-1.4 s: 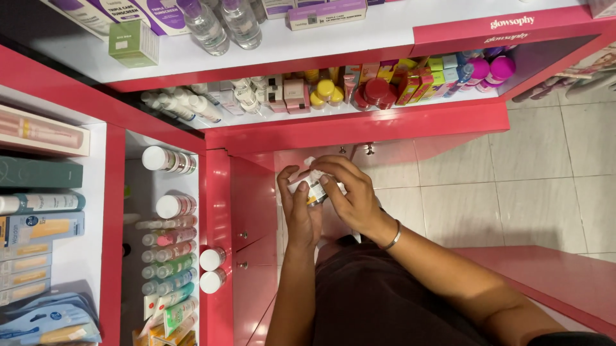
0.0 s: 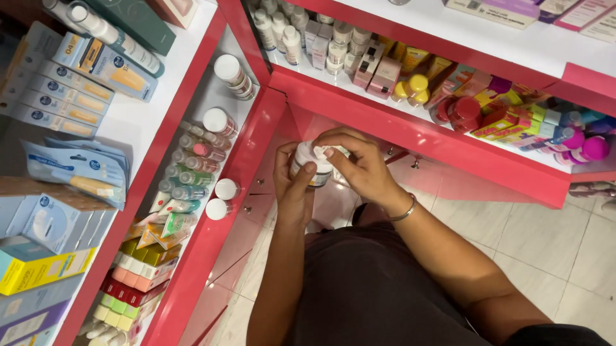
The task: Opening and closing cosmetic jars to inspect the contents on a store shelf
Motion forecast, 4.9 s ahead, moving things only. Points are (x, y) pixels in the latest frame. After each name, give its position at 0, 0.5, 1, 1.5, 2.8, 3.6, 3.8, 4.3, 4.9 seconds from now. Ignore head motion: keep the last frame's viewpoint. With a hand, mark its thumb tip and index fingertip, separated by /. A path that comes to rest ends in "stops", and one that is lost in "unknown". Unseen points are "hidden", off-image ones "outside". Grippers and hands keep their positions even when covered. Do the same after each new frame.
left hand: (314, 161)/(298, 146) (293, 139)/(300, 137) (296, 157)/(304, 150) (293, 176)/(305, 178) (327, 168)/(316, 169) (315, 185)/(295, 180) (318, 189)/(298, 173) (322, 177)/(296, 158) (333, 146)/(335, 137)
right hand: (326, 151)/(317, 148) (318, 159)/(300, 132) (324, 152)/(306, 150) (328, 175)/(310, 181) (326, 160)/(313, 168) (311, 168)/(306, 177) (315, 176)/(312, 187) (332, 159)/(327, 168) (353, 130)/(339, 131)

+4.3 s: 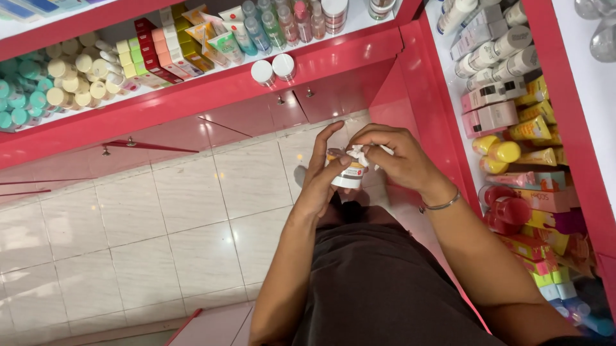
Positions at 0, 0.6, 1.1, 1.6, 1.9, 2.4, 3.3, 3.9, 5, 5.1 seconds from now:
left hand: (346, 155)/(339, 122) (375, 144)/(380, 139) (362, 118)/(376, 128) (312, 101)/(333, 109) (288, 77)/(311, 87) (235, 75)/(240, 76) (237, 71)/(241, 73) (237, 72)/(238, 70) (304, 47)/(308, 40) (309, 45)/(313, 38)
right hand: (365, 151)/(354, 154) (404, 148)/(394, 138) (398, 131)/(386, 120) (335, 121)/(333, 102) (309, 100)/(311, 77) (298, 52)/(308, 56) (295, 51)/(304, 52) (296, 53)/(305, 53) (329, 23)/outside (330, 25)/outside

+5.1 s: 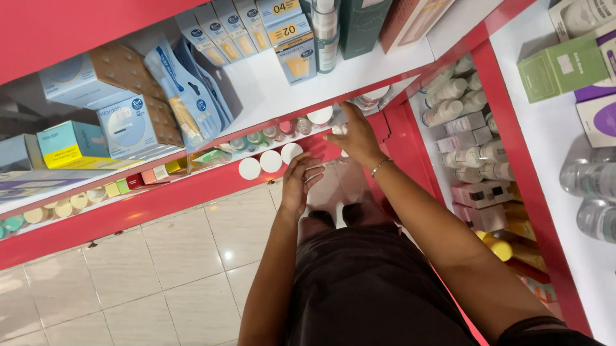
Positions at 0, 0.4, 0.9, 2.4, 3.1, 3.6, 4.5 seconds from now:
left hand: (306, 163)/(309, 152) (307, 164)/(311, 155) (314, 162)/(317, 153) (290, 197)/(303, 194) (304, 253)/(313, 250) (296, 263)/(310, 257) (266, 280)/(278, 273)
right hand: (326, 141)/(338, 102) (321, 132)/(327, 107) (323, 140)/(331, 107) (325, 222)/(304, 211) (321, 261)/(309, 254) (344, 287)/(321, 288) (289, 302)/(276, 300)

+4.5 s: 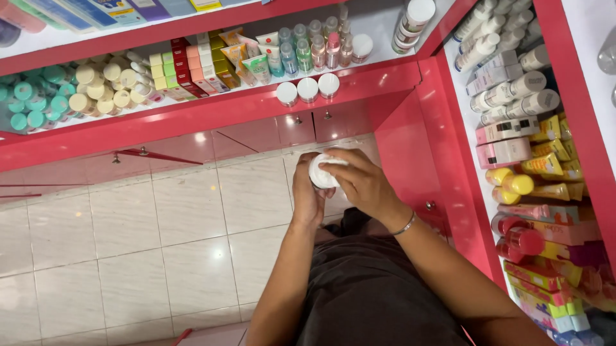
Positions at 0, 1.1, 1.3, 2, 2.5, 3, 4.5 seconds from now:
left hand: (309, 158)/(320, 157) (296, 168)/(310, 169) (286, 163)/(297, 160) (298, 120)/(311, 121) (304, 105)/(315, 104) (299, 117)/(311, 113) (267, 171)/(266, 174)
right hand: (335, 171)/(323, 166) (315, 183)/(304, 176) (312, 194)/(299, 190) (334, 135)/(323, 132) (342, 110)/(331, 107) (338, 130)/(326, 130) (280, 176)/(270, 173)

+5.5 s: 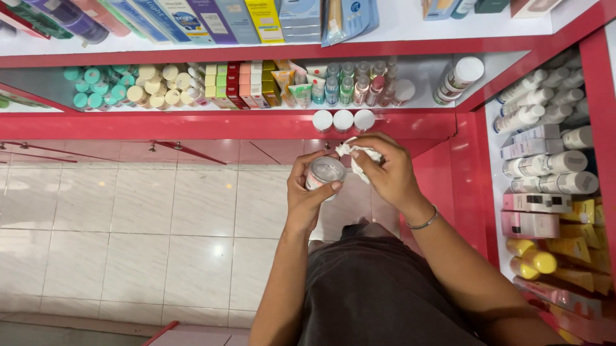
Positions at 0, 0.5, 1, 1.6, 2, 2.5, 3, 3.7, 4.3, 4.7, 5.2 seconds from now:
left hand: (345, 184)/(323, 154) (378, 184)/(356, 163) (370, 167)/(355, 153) (324, 146)/(331, 158) (320, 154)/(319, 159) (319, 164)/(318, 171) (331, 163)/(324, 167) (269, 183)/(267, 187) (264, 186)/(264, 190) (258, 183)/(260, 187) (274, 174)/(274, 180)
right hand: (353, 154)/(348, 147) (379, 162)/(373, 161) (370, 151)/(361, 148) (349, 162)/(337, 160) (340, 185)/(337, 184) (340, 192)/(337, 192) (343, 185)/(339, 184) (296, 203)/(293, 201) (277, 196)/(273, 197) (276, 194)/(273, 193) (297, 181)/(295, 181)

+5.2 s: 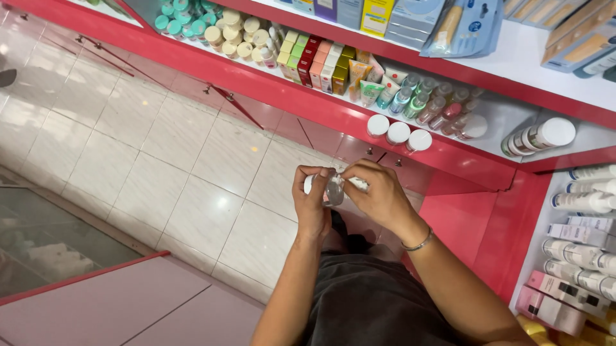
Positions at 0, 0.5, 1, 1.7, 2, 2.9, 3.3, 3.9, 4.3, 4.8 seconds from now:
left hand: (326, 168)/(321, 172) (374, 172)/(367, 175) (409, 173)/(402, 174) (461, 212)/(446, 184) (438, 204)/(430, 168) (426, 209)/(405, 178) (426, 216)/(407, 182) (423, 211)/(411, 184) (419, 211)/(411, 184) (401, 196)/(395, 167)
right hand: (345, 183)/(344, 182) (394, 207)/(391, 202) (420, 214)/(418, 212) (464, 201)/(464, 191) (454, 202)/(450, 193) (433, 199)/(426, 190) (423, 198)/(416, 193) (408, 201)/(416, 187) (426, 198)/(421, 190) (398, 184)/(395, 178)

